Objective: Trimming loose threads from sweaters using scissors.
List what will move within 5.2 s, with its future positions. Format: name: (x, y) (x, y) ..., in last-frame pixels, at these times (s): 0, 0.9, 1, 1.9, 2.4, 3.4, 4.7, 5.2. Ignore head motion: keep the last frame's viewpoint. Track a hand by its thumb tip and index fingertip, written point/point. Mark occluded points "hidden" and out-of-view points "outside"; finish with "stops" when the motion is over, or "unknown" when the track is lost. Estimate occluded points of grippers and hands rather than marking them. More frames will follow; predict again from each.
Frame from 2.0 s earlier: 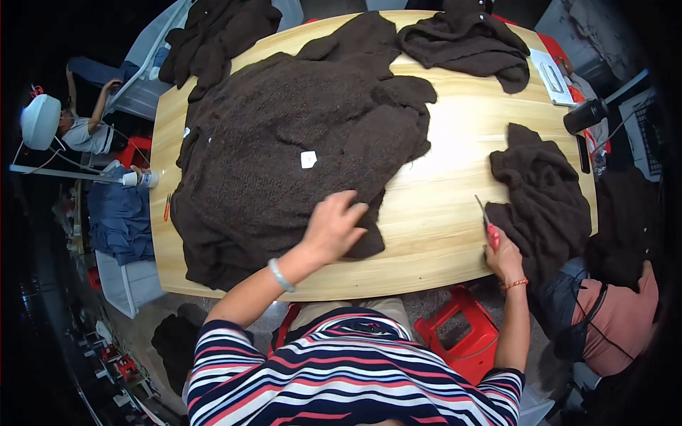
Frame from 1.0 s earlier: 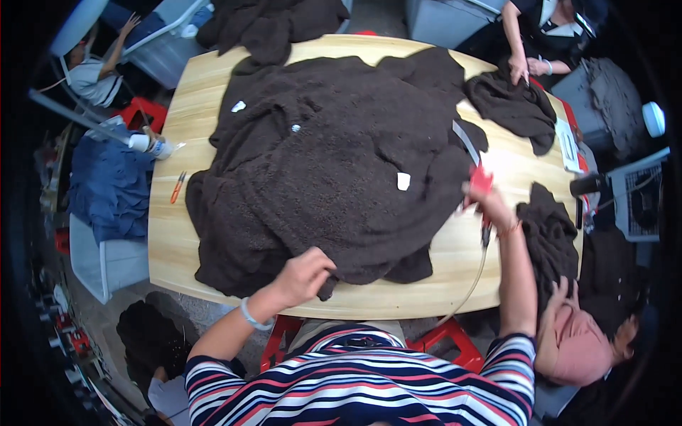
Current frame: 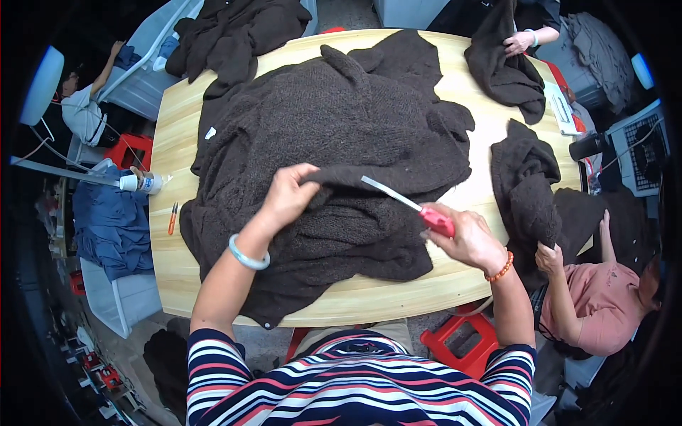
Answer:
red air blow gun with metal nozzle: (434, 219) (387, 216) (386, 217) (350, 251) (323, 268) (307, 273) (297, 102) (483, 198)
dark brown knit cardigan: (336, 165) (326, 169) (324, 167) (307, 180) (304, 188) (293, 187) (320, 184) (368, 185)
left hand: (317, 184)/(326, 179) (305, 224)/(307, 209) (307, 216)/(308, 198) (256, 223)/(251, 214) (253, 228)/(253, 224) (232, 239)/(230, 234) (266, 228)/(230, 210) (315, 270)/(316, 232)
right hand: (428, 236)/(427, 207) (384, 230)/(393, 220) (381, 231)/(392, 220) (356, 263)/(360, 247) (334, 276)/(342, 263) (318, 280)/(323, 268) (290, 132)/(317, 108) (477, 214)/(486, 203)

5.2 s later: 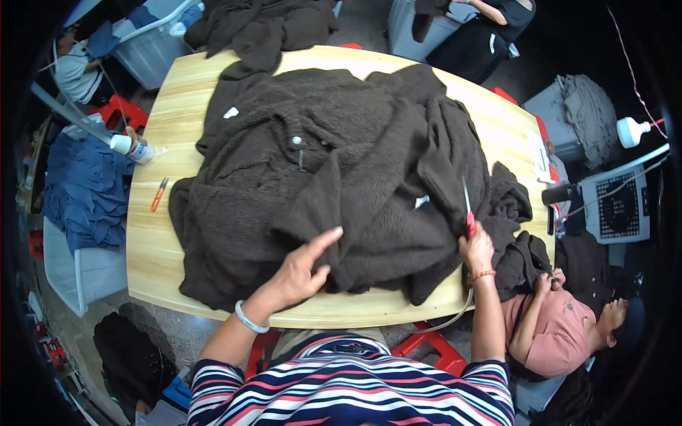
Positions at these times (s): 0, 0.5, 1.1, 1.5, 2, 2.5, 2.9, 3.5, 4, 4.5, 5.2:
red air blow gun with metal nozzle: (470, 224) (462, 248) (421, 210) (458, 237) (465, 307) (453, 319) (450, 316) (438, 294) (446, 325) stops
dark brown knit cardigan: (384, 197) (384, 213) (412, 219) (418, 224) (406, 224) (403, 220) (404, 220) (406, 218) (399, 222) (399, 224) (397, 216)
left hand: (327, 269)/(337, 232) (289, 240)/(273, 224) (401, 303)/(397, 292) (414, 312)/(409, 295) (409, 285)/(409, 284) (405, 286)/(397, 295) (393, 262)/(384, 257) (388, 251)/(390, 256) (399, 283)/(397, 291) (393, 287)/(394, 291) (380, 280)/(370, 264)
right hand: (463, 236)/(471, 228) (452, 252)/(459, 245) (413, 226)/(423, 206) (452, 241)/(456, 232) (459, 313)/(463, 301) (450, 326)/(454, 317) (448, 321)/(450, 312) (436, 302)/(443, 298) (447, 331)/(452, 325) (441, 337)/(445, 329) (441, 334)/(446, 327)

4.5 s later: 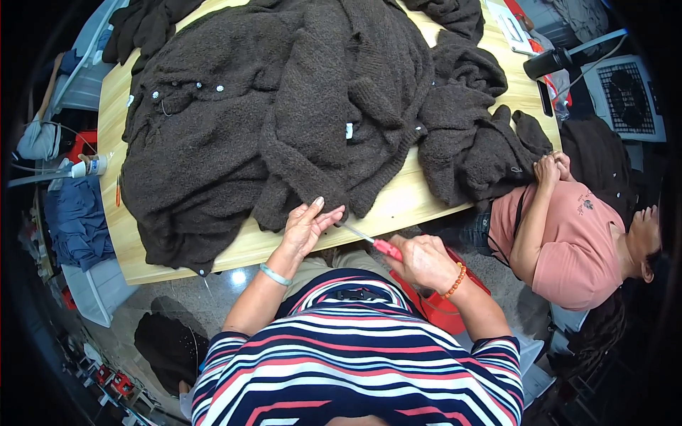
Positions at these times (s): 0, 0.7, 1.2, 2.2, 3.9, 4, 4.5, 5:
red air blow gun with metal nozzle: (386, 249) (393, 245) (355, 232) (520, 182) (328, 118) (327, 116) (299, 111) (256, 76)
dark brown knit cardigan: (318, 128) (316, 120) (271, 157) (504, 128) (477, 104) stops
dark brown knit cardigan: (400, 69) (400, 69) (400, 69) (400, 69) (280, 58) (280, 57) (248, 78) (245, 78)
left hand: (318, 201)/(320, 205) (297, 196)/(284, 181) (205, 261)/(182, 212) (392, 192)/(400, 151) (200, 54)/(202, 58) (187, 40)/(190, 44) (192, 63)/(184, 45) (209, 75)/(202, 68)
right hand: (388, 258)/(396, 246) (390, 254)/(399, 244) (364, 243)/(368, 235) (511, 182)/(526, 170) (315, 131)/(324, 103) (315, 127)/(325, 98) (292, 122)/(291, 90) (252, 91)/(256, 69)

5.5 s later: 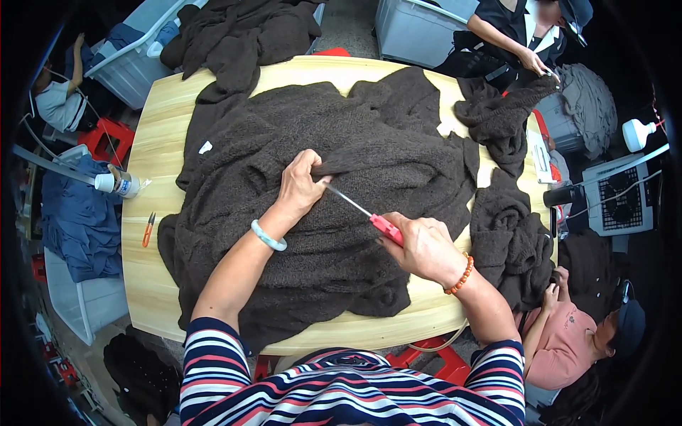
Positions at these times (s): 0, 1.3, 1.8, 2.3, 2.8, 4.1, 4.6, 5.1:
red air blow gun with metal nozzle: (386, 229) (381, 256) (358, 272) (370, 267) (367, 276) (387, 247) (449, 268) (451, 288)
dark brown knit cardigan: (346, 181) (341, 201) (339, 195) (337, 194) (338, 197) (351, 192) (376, 206) (376, 194)
left hand: (327, 178)/(316, 166) (282, 231)/(281, 213) (288, 219)/(286, 211) (285, 219)/(284, 203) (295, 217)/(296, 213) (319, 177)/(318, 163) (359, 298)/(384, 285) (373, 229)/(374, 219)
right hand: (386, 239)/(388, 220) (377, 266)/(381, 250) (364, 277)/(371, 265) (371, 276)/(377, 265) (370, 285)/(379, 276) (383, 258)/(395, 253) (443, 271)/(452, 272) (446, 291)/(453, 291)

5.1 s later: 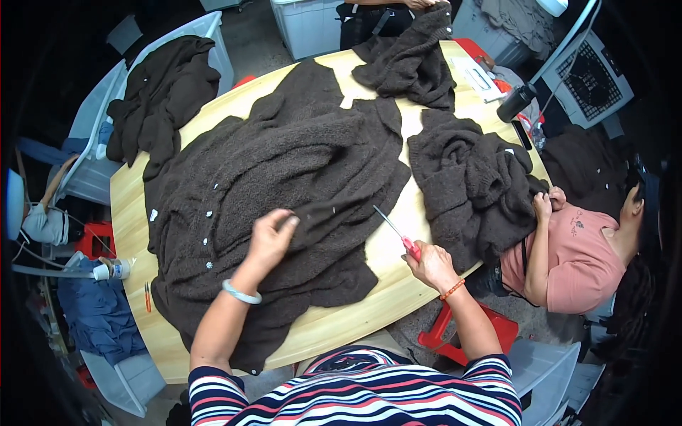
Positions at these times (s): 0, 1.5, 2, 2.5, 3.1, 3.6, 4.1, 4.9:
red air blow gun with metal nozzle: (411, 249) (341, 250) (340, 266) (338, 263) (327, 266) (337, 270) (311, 278) (300, 293)
dark brown knit cardigan: (288, 192) (288, 198) (287, 204) (281, 204) (284, 200) (285, 202) (282, 208) (282, 209)
left hand: (291, 224)/(291, 215) (314, 258)/(309, 232) (285, 267)/(282, 246) (279, 243)/(271, 233) (275, 246)/(271, 251) (261, 259)/(253, 245) (255, 262)/(250, 263) (238, 275)/(234, 269)
right hand: (406, 255)/(416, 252) (346, 259)/(356, 251) (347, 274)/(353, 263) (344, 271)/(351, 262) (334, 276)/(344, 268) (343, 278)/(350, 270) (319, 289)/(325, 278) (307, 302)/(315, 290)

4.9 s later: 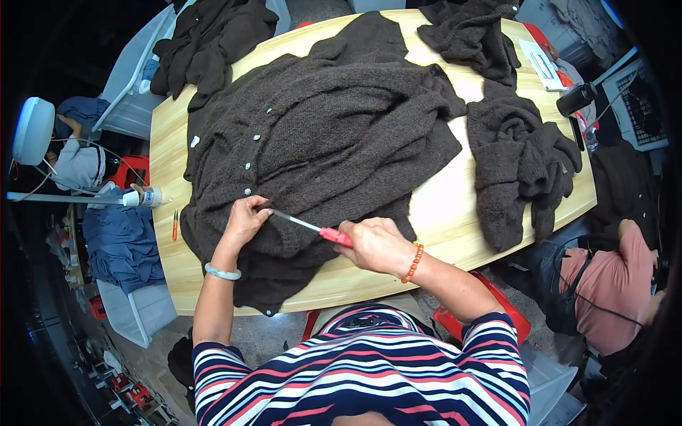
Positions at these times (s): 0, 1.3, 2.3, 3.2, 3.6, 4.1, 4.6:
red air blow gun with metal nozzle: (335, 236) (390, 214) (402, 210) (386, 218) (381, 219) (385, 222) (390, 224)
dark brown knit cardigan: (328, 149) (338, 134) (335, 144) stops
left hand: (271, 211)/(269, 205) (332, 167)/(330, 162) (331, 159)/(333, 163) (318, 179)/(314, 185) (317, 182)/(315, 189) (313, 185)/(314, 189) (320, 184)/(319, 185)
right hand: (340, 246)/(350, 236) (390, 224)/(399, 218) (401, 220)/(411, 216) (389, 224)/(399, 222) (384, 225)/(395, 224) (387, 231)/(395, 226) (388, 234)/(397, 228)

